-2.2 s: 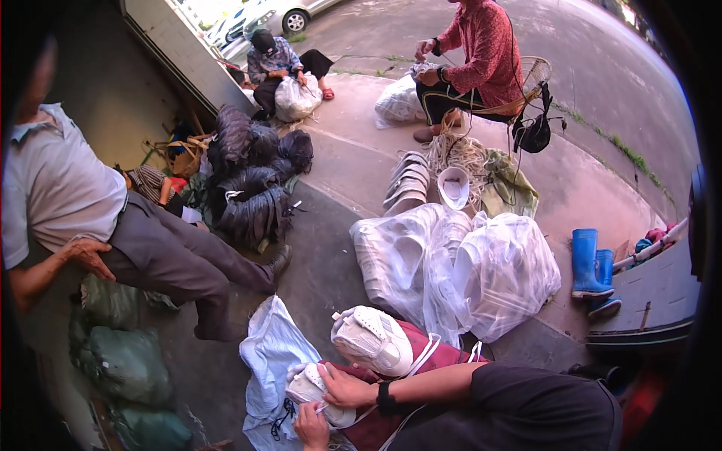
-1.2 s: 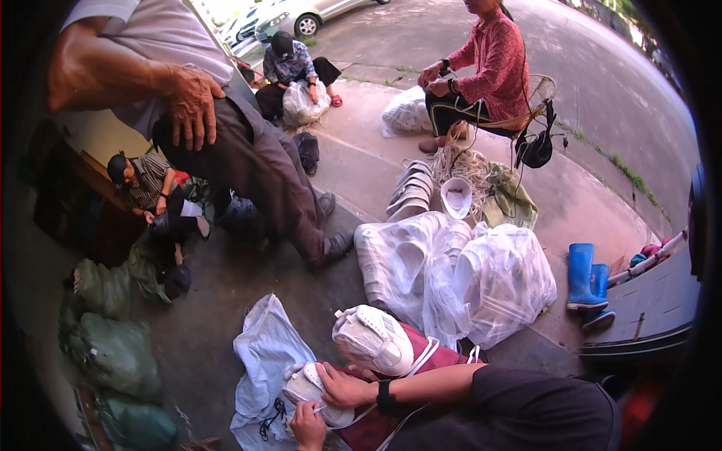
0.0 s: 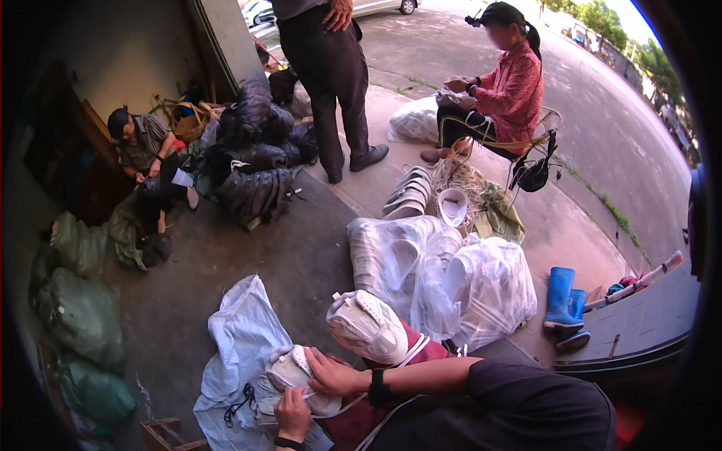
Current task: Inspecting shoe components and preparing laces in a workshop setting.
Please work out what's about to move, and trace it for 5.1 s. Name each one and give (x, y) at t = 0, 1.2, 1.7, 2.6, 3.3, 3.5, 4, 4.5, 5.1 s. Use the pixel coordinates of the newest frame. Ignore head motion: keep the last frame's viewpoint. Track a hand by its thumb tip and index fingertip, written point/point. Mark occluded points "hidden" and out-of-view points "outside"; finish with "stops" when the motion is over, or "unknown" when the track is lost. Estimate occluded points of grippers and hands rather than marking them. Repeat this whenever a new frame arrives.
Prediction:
white sneaker upper: (299, 375) (292, 343) (288, 349) (302, 369) stops
left hand: (304, 391)/(306, 389) (307, 381)/(299, 375) (298, 389)/(293, 378) (301, 392)/(298, 382) (302, 392)/(300, 387) stops
right hand: (315, 379)/(312, 347) (306, 370)/(303, 341) (305, 371)/(302, 341) (314, 372)/(309, 340) (318, 382)/(319, 362) (320, 385)/(325, 372) (327, 385)/(339, 378) (322, 385)/(331, 380) (317, 384)/(327, 379)

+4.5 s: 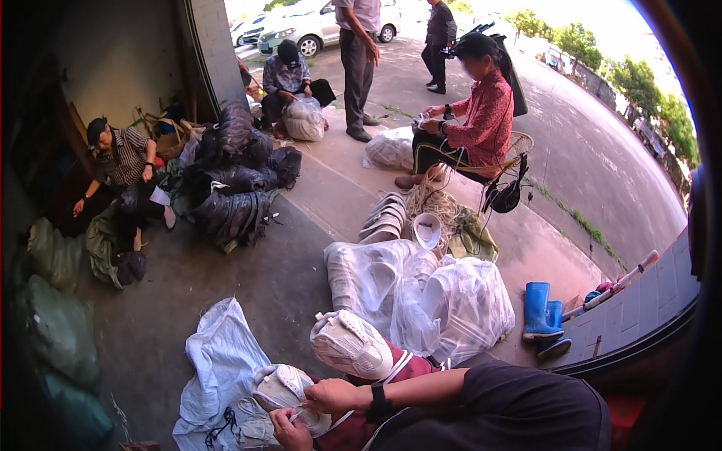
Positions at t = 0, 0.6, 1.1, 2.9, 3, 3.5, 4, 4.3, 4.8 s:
flat white shoelace: (296, 415) (295, 415) (292, 413) (288, 414) (288, 415) (287, 413) (285, 413) (283, 414) (264, 426)
left hand: (298, 416)/(293, 410) (298, 414)/(294, 411) (296, 415)/(291, 411) (293, 408)/(292, 412) (292, 409)/(290, 412) (292, 409)/(288, 411) (287, 410)/(285, 414) (280, 415)/(278, 418) (238, 438)/(244, 445)

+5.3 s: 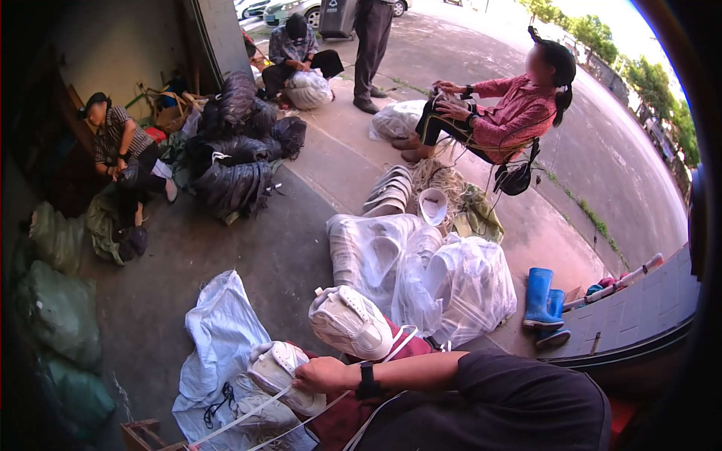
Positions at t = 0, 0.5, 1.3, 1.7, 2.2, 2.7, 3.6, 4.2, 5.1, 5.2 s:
left hand: (196, 446)/(194, 443) outside outside outside outside unknown

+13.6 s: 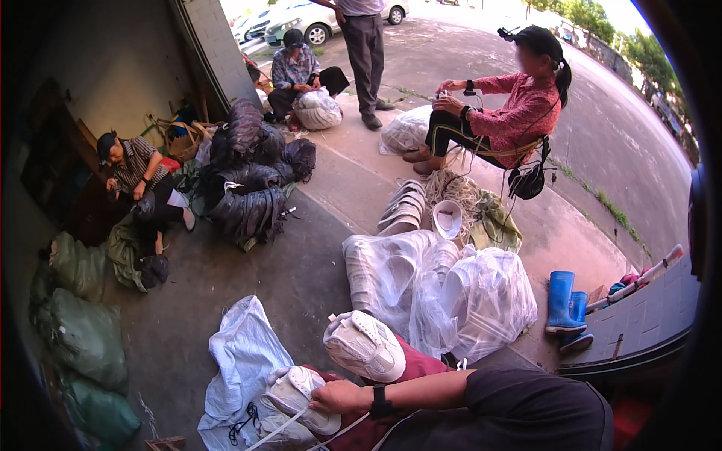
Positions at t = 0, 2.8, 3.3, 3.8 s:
flat white shoelace: (278, 430) hidden hidden outside

